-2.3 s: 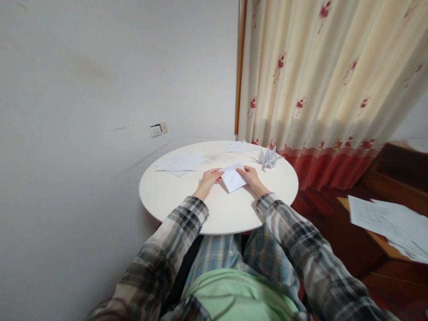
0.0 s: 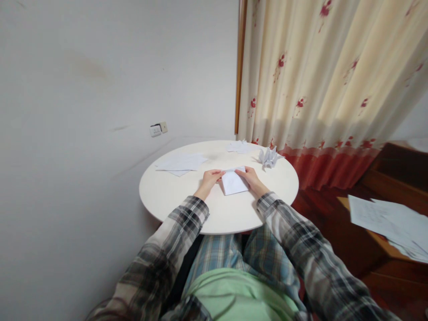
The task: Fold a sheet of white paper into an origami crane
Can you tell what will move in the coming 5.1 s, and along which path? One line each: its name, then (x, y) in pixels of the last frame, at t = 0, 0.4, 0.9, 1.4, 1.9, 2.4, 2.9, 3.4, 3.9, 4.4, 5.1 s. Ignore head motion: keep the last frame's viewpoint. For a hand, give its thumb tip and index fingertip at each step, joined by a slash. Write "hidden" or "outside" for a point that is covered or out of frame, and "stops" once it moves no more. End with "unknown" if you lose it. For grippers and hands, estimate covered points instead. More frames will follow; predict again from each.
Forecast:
folded white paper sheet: (233, 181) (233, 181) (233, 181) (232, 182) (233, 181) (233, 182) (233, 182) (228, 176) (225, 173) stops
left hand: (227, 173)/(225, 173) (226, 173)/(224, 174) (226, 173)/(224, 174) (226, 173)/(223, 175) (225, 173)/(223, 174) (226, 173)/(223, 175) (228, 174)/(226, 178) (220, 169)/(219, 173) (217, 168)/(216, 173) (217, 167)/(216, 171) (227, 175)/(225, 171)

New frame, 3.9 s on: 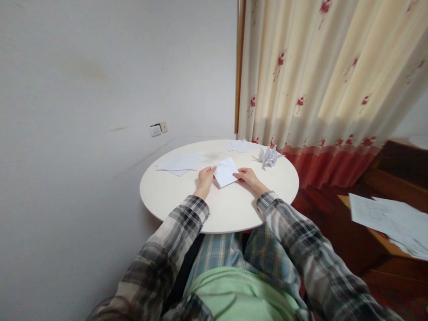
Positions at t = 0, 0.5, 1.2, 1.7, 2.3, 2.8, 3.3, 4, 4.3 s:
folded white paper sheet: (225, 172) (226, 171) (227, 170) (227, 168) (227, 175) (229, 181) (229, 181) (233, 176) (233, 176)
left hand: (217, 168)/(216, 172) (217, 166)/(216, 171) (227, 175)/(225, 170) (226, 178)/(226, 179) (221, 170)/(219, 170) (225, 173)/(223, 170) (223, 171)/(222, 171) stops

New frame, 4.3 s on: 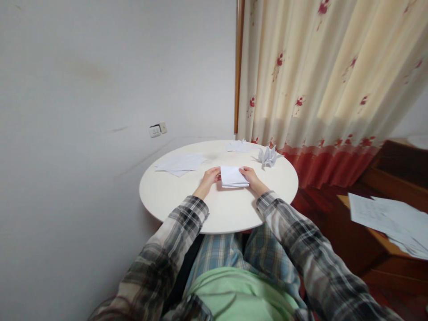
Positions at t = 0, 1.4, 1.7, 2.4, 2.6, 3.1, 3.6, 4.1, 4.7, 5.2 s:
folded white paper sheet: (233, 177) (228, 175) (231, 174) (228, 176) (226, 179) (229, 179) (230, 178) (226, 182) stops
left hand: (223, 170)/(224, 169) (222, 174)/(221, 175) (223, 174)/(221, 172) (214, 175)/(216, 174) (209, 174)/(210, 166) (228, 181)/(228, 177) (230, 183)/(230, 178) (221, 179)/(225, 177) stops
right hand: (238, 170)/(240, 173) (234, 174)/(235, 168) (239, 171)/(239, 167) (245, 165)/(247, 163) (242, 172)/(243, 168) (241, 173)/(244, 167) (240, 174)/(238, 165) (237, 182)/(231, 181) (234, 186)/(229, 186) (229, 185)/(227, 187)

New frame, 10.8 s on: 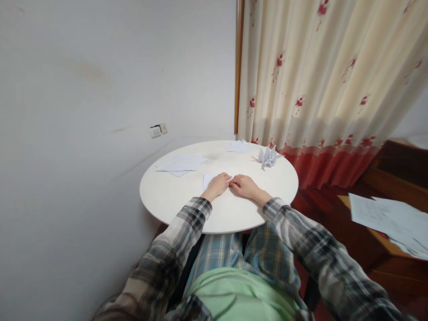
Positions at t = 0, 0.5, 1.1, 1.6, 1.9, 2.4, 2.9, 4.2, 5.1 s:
folded white paper sheet: (229, 180) (234, 181) (236, 181) (236, 181) (235, 182) (238, 182) (236, 182) (236, 180) (233, 180)
left hand: (231, 181)/(231, 181) (232, 180)/(234, 177) (232, 182)/(234, 178) (231, 182)/(233, 178) (231, 181)/(232, 178) (235, 184)/(237, 179) (239, 184)/(234, 176) (237, 184)/(235, 174) (231, 179)/(236, 179)
right hand: (232, 185)/(229, 186) (240, 173)/(240, 174) (242, 182)/(240, 175) (245, 185)/(240, 177) (245, 184)/(241, 178) (241, 174)/(245, 179) (244, 173)/(246, 174) (244, 170)/(244, 171) (240, 170)/(238, 170)

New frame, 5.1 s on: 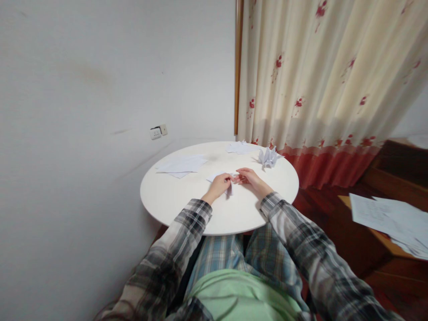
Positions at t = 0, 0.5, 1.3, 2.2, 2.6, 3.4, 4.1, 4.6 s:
left hand: (229, 181)/(234, 181) (228, 177)/(231, 173) (229, 183)/(230, 178) stops
right hand: (238, 172)/(237, 172) (248, 164)/(244, 169) (244, 178)/(246, 172) (243, 180)/(238, 178) (239, 186)/(234, 183) (235, 187)/(233, 183) (236, 183)/(233, 181) (237, 183)/(233, 181)

